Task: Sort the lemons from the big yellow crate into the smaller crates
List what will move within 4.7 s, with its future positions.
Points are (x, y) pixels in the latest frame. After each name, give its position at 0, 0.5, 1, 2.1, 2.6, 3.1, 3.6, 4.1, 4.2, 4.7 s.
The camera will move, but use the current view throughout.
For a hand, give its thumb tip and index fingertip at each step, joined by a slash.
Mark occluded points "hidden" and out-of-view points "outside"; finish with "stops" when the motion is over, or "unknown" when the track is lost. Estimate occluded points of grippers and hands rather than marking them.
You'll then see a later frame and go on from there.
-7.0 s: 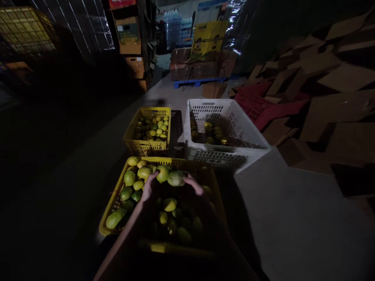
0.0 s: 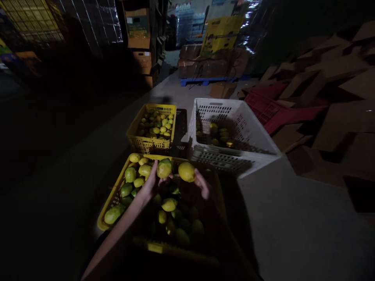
mottled green lemon: (165, 168) (168, 167) (169, 168) (162, 163) (165, 164) (162, 164) (167, 176) (163, 174) (162, 168) (161, 171)
round yellow lemon: (187, 172) (187, 172) (187, 172) (187, 171) (183, 168) (183, 173) (191, 181) (187, 177) (187, 172) (189, 181)
left hand: (160, 157)/(172, 168) (165, 164)/(167, 160) (169, 167)/(168, 161) (162, 163)/(160, 157) (162, 163)/(167, 163) (156, 155)/(165, 161) (166, 159)/(170, 164) (160, 158)/(168, 161) (158, 160)/(166, 158) (156, 164)/(159, 155)

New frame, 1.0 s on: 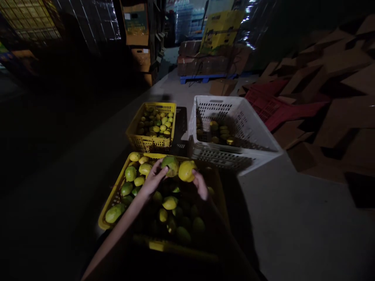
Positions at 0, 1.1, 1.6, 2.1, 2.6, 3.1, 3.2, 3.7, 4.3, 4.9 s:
mottled green lemon: (170, 166) (162, 162) (166, 163) (162, 162) (167, 174) (163, 173) (162, 167) (161, 170) (146, 166) (165, 176)
round yellow lemon: (187, 171) (188, 169) (184, 166) (184, 171) (192, 180) (188, 176) (188, 171) (190, 180) (150, 134) hidden
left hand: (169, 166)/(168, 160) (162, 162)/(160, 155) (162, 162)/(167, 162) (156, 154)/(165, 160) (166, 158)/(171, 163) (161, 157)/(169, 160) (158, 159)/(167, 156) (157, 162)/(159, 154) (136, 160)/(140, 153) (171, 164)/(180, 170)
right hand: (192, 168)/(182, 166) (186, 172)/(186, 166) (188, 164)/(183, 164) (190, 166)/(186, 165) (196, 163)/(189, 170) (192, 161)/(186, 165) (195, 163)/(188, 161) (195, 165)/(194, 165) (153, 132)/(153, 134) (205, 161)/(205, 161)

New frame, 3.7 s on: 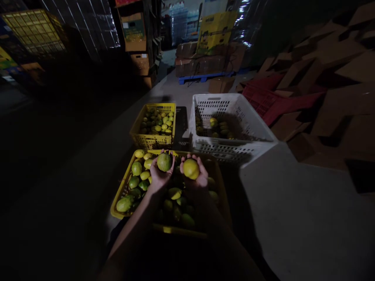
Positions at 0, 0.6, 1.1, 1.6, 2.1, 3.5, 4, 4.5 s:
mottled green lemon: (165, 162) (151, 159) (169, 168) hidden hidden hidden hidden hidden
round yellow lemon: (191, 169) (153, 131) hidden hidden hidden hidden hidden hidden
large yellow-green lemon: (149, 164) (149, 164) (149, 164) (149, 164) hidden hidden (202, 167) (188, 164)
smooth yellow lemon: hidden hidden hidden hidden hidden hidden (170, 168) (167, 159)
left hand: (160, 156)/(162, 148) (142, 155)/(145, 148) (173, 157)/(182, 162) unknown
right hand: (195, 155)/(194, 156) (156, 128)/(156, 131) (204, 152)/(205, 152) (198, 163)/(199, 161) (211, 161)/(216, 158) unknown

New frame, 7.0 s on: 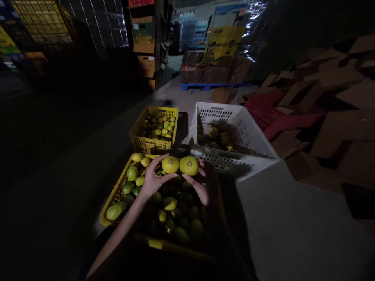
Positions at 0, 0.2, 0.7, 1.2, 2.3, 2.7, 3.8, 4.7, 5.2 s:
large yellow-green lemon: (189, 165) (187, 173) (185, 172) (192, 165) (187, 168) (182, 167) (185, 170) (187, 166) (188, 164)
left hand: (176, 173)/(169, 157) (169, 162)/(173, 168) (167, 160)/(171, 167) (175, 172)/(167, 158) (165, 160)/(164, 162) (165, 159)/(165, 160) (167, 161)/(169, 161) (174, 173)/(163, 156) (165, 166)/(164, 160)
right hand: (184, 172)/(195, 160) (190, 166)/(188, 165) (188, 165)/(188, 167) (190, 170)/(197, 159) (191, 168)/(187, 161) (187, 168)/(187, 163) (187, 167)/(184, 165) (180, 172)/(190, 162) (190, 168)/(190, 160)

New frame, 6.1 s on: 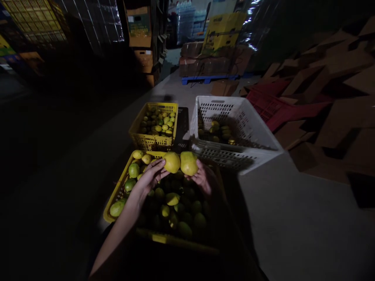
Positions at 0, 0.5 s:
right hand: (194, 158)/(188, 163) (187, 161)/(185, 159)

